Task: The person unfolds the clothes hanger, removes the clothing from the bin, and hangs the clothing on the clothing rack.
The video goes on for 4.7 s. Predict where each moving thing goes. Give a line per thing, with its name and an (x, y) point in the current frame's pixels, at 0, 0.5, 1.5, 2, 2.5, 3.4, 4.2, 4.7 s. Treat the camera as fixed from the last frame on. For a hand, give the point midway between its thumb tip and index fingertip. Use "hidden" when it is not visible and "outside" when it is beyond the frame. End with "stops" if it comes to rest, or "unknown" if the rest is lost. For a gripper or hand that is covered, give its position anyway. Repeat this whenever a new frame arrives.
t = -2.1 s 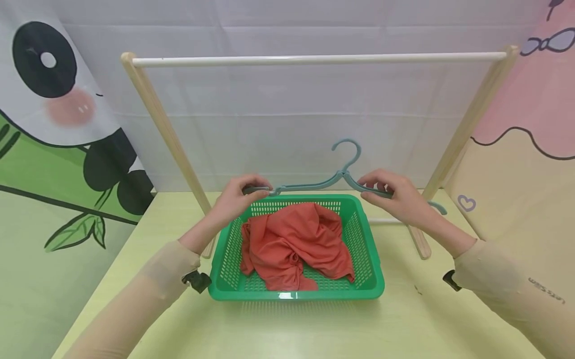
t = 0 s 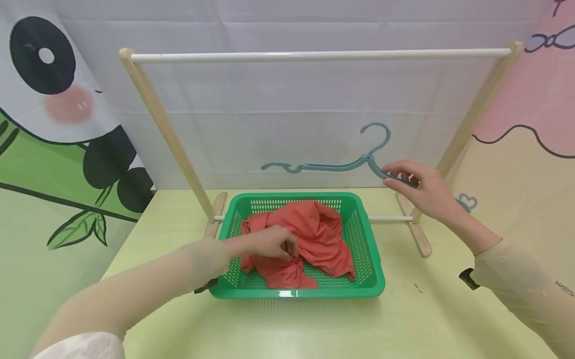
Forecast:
teal plastic clothes hanger: (367, 158) (366, 158) (377, 147) (381, 146) (379, 148) (377, 149) (383, 146) (386, 144)
red printed T-shirt: (303, 239) (302, 240) (291, 237) (291, 239) (292, 240) (292, 242) (288, 236) (277, 220)
left hand: (285, 258) (283, 261) (268, 208) (264, 210) (262, 217) (264, 230) (265, 209) (255, 163)
right hand: (376, 177) (375, 177) (383, 170) stops

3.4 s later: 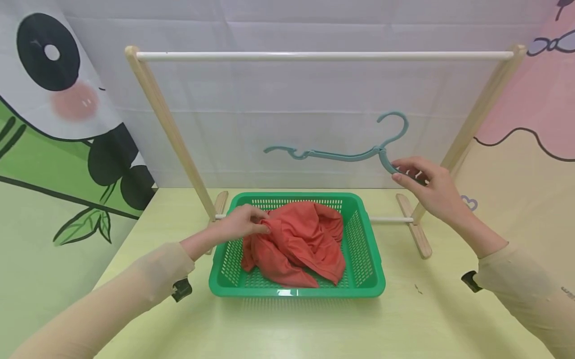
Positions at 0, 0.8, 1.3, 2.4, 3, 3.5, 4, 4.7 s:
teal plastic clothes hanger: (379, 150) (384, 147) (388, 145) (393, 140) (390, 148) (383, 153) (367, 159) (351, 164)
red printed T-shirt: (294, 241) (289, 235) (279, 219) (266, 196) (272, 221) (271, 220) (272, 223) (275, 225)
left hand: (265, 228) (266, 208) (257, 162) (247, 115) (253, 160) (251, 157) (262, 166) (276, 175)

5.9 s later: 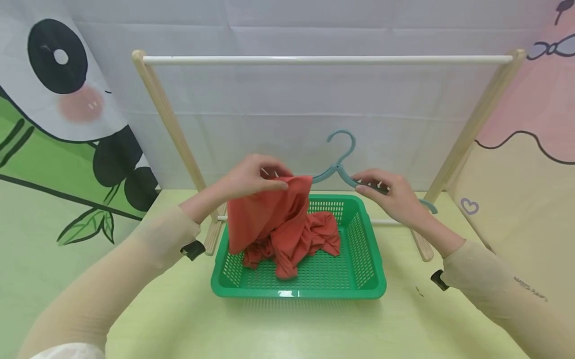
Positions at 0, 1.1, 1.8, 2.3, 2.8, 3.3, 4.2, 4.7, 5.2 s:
teal plastic clothes hanger: (337, 167) (325, 164) (320, 154) (312, 132) (314, 119) (307, 107) (293, 60) (266, 83) (266, 115)
red printed T-shirt: (279, 223) (279, 221) (278, 216) (273, 207) (266, 197) (267, 191) (264, 177) (265, 188) (275, 200)
left hand: (283, 183) (287, 179) (283, 169) (276, 151) (277, 140) (270, 131) (255, 96) (234, 115) (232, 141)
right hand: (346, 184) (335, 181) (336, 168) (307, 189) (277, 210) (286, 206) (303, 180) (322, 178) (344, 183)

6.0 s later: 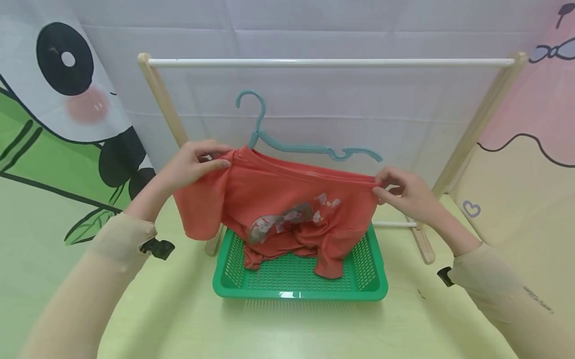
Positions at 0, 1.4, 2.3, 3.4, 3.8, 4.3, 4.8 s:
teal plastic clothes hanger: (258, 134) (276, 159) (279, 142) (287, 140) (294, 138) (306, 132) (322, 117)
red printed T-shirt: (282, 206) (293, 209) (294, 206) (298, 206) (298, 206) (305, 203) (312, 197)
left hand: (226, 158) (240, 176) (244, 164) (252, 161) (246, 160) (235, 156) (231, 151)
right hand: (365, 192) (368, 162) (339, 141) (338, 159) (345, 159) (361, 152) (376, 142)

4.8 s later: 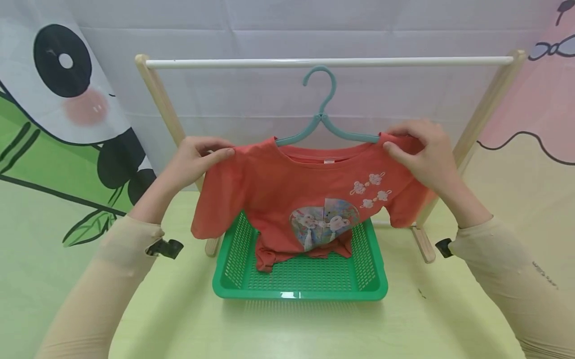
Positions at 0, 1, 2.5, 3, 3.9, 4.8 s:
teal plastic clothes hanger: (321, 117) (328, 118) (330, 117) (329, 119) (322, 108) (315, 86)
red printed T-shirt: (311, 197) (313, 198) (318, 198) (319, 199) (316, 194) (315, 183)
left hand: (229, 152) (228, 155) (174, 129) (167, 127) (172, 131) (177, 134)
right hand: (375, 141) (381, 142) (384, 142) (384, 141) (378, 130) (370, 111)

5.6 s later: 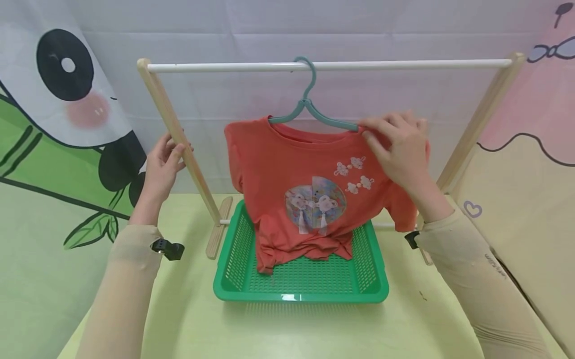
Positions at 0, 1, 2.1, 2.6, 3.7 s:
right hand: (352, 126) (352, 131) (327, 145) (290, 173) (263, 242)

